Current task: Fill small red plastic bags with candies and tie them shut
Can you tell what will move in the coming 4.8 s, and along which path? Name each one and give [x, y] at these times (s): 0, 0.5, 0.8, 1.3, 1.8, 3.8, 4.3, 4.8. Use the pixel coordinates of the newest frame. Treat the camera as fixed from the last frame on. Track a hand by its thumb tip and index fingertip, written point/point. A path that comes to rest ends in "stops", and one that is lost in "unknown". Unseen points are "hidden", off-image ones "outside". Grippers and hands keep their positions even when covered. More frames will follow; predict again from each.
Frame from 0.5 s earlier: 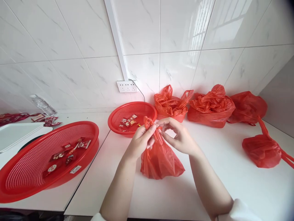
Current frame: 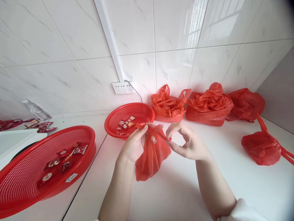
small red plastic bag: [152, 153] [158, 154] [153, 163] [159, 149] [170, 153] outside stops
left hand: [148, 124]/[152, 127] [151, 137]/[149, 144] [151, 135]/[150, 148] [129, 127]/[137, 121] [141, 135]/[142, 142] unknown
right hand: [169, 141]/[169, 138] [156, 128]/[149, 123] [154, 129]/[153, 131] [192, 108]/[191, 126] [187, 119]/[194, 128] [173, 109]/[171, 109] [165, 100]/[165, 102] [170, 98]/[169, 96]

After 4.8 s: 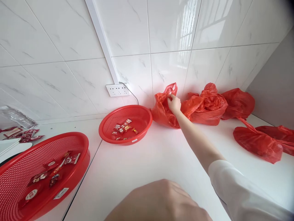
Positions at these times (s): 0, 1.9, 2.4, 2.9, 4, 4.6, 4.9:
small red plastic bag: [165, 104] [172, 151] [168, 152] [158, 162] [156, 160] [155, 161] [156, 164]
small wrapped candies: [123, 128] [123, 128] [123, 128] [123, 128] [123, 128] [123, 128] [116, 126]
left hand: outside [160, 148]/[161, 145] unknown
right hand: [167, 99]/[166, 97] [196, 149]/[197, 160] [171, 157]/[168, 159] [165, 156]/[167, 157] [171, 166]/[156, 150] [164, 156]/[154, 142] [164, 155]/[155, 144]

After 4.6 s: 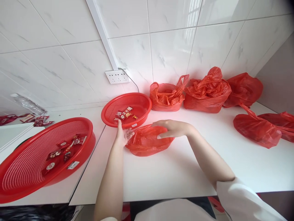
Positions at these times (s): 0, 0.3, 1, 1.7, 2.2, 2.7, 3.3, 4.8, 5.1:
red plastic colander basket: [126, 110] [120, 108] [151, 102] [128, 96] [129, 97] [148, 101] [126, 97] [119, 96] [111, 97]
small wrapped candies: [124, 114] [115, 112] [143, 120] [140, 117] [136, 119] [144, 122] [132, 119] [149, 123] [149, 136]
long red candy packet: hidden [118, 104] [147, 110] [144, 112] [145, 112] [159, 116] [142, 113] [144, 114] [135, 115]
left hand: [120, 121]/[131, 127] [125, 129]/[127, 126] [141, 134]/[141, 131] [130, 131]/[128, 127] [131, 132]/[130, 127] [139, 133]/[140, 131] [130, 131]/[130, 128] [126, 130]/[124, 125] [123, 130]/[119, 124]
right hand: [159, 138]/[151, 126] [158, 136]/[151, 128] [147, 131]/[146, 117] [152, 122]/[153, 118] [151, 124]/[151, 124] [150, 128]/[145, 129] [154, 133]/[153, 134] [148, 124]/[146, 119] [147, 138]/[141, 134]

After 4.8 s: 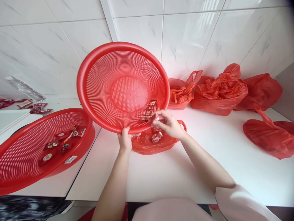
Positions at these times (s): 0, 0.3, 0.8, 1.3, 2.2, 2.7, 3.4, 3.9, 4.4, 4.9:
red plastic colander basket: [45, 150] [45, 150] [45, 150] [45, 150] [45, 150] [45, 150] [27, 154] [83, 127] [123, 109] [123, 107]
red plastic colander basket: [123, 88] [114, 88] [148, 90] [137, 87] [134, 88] [125, 84] [131, 66] hidden outside [32, 152]
small wrapped candies: [155, 122] [153, 135] [153, 137] [154, 140] stops
long red candy packet: [149, 110] [139, 110] [163, 113] [153, 113] [147, 133] stops
left hand: [128, 126]/[126, 121] [125, 126]/[121, 119] [143, 130]/[143, 126] [138, 128]/[137, 122] [132, 127]/[129, 123] [123, 125]/[126, 121] [95, 133]/[81, 135] unknown
right hand: [154, 123]/[152, 117] [151, 137]/[144, 132] [149, 129]/[148, 117] [150, 133]/[148, 133] [155, 131]/[150, 131] [159, 123]/[153, 112] [174, 113]/[172, 109] [140, 143]/[139, 137] [91, 172]/[89, 161] [83, 154]/[84, 145]

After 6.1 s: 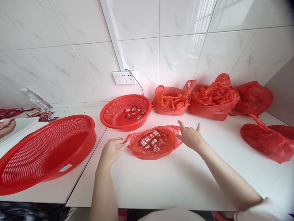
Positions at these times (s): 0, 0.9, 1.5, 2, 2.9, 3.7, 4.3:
small red plastic bag: [153, 142] [167, 153] [161, 139] [163, 133] [166, 138] [172, 118] [173, 135]
left hand: [129, 142]/[127, 144] [171, 133]/[168, 136] [151, 113]/[161, 113] [157, 125]/[159, 130] [153, 124]/[156, 131] [134, 110]/[135, 116] [144, 119]/[143, 125]
right hand: [178, 134]/[179, 121] [169, 127]/[161, 126] [179, 113]/[185, 111] [166, 121]/[162, 120] [173, 112]/[172, 105] [202, 98]/[206, 100] [165, 129]/[165, 118]

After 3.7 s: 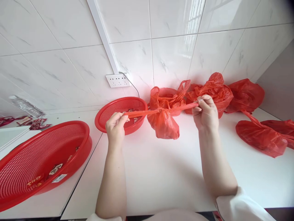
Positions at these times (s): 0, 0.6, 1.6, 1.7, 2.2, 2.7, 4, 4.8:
small red plastic bag: [164, 123] [168, 139] outside outside stops
small red plastic bag: hidden hidden hidden hidden hidden [168, 96] [173, 98] [156, 138]
left hand: [128, 115]/[130, 121] [139, 123]/[139, 129] [149, 123]/[145, 129] [148, 124]/[145, 130] [151, 129]/[149, 135] [152, 132]/[153, 138] [154, 121]/[153, 116] unknown
right hand: [195, 99]/[200, 100] [162, 131]/[161, 120] outside outside [174, 98]/[171, 100] [175, 80]/[172, 78] [189, 104]/[200, 72] [165, 133]/[156, 131]

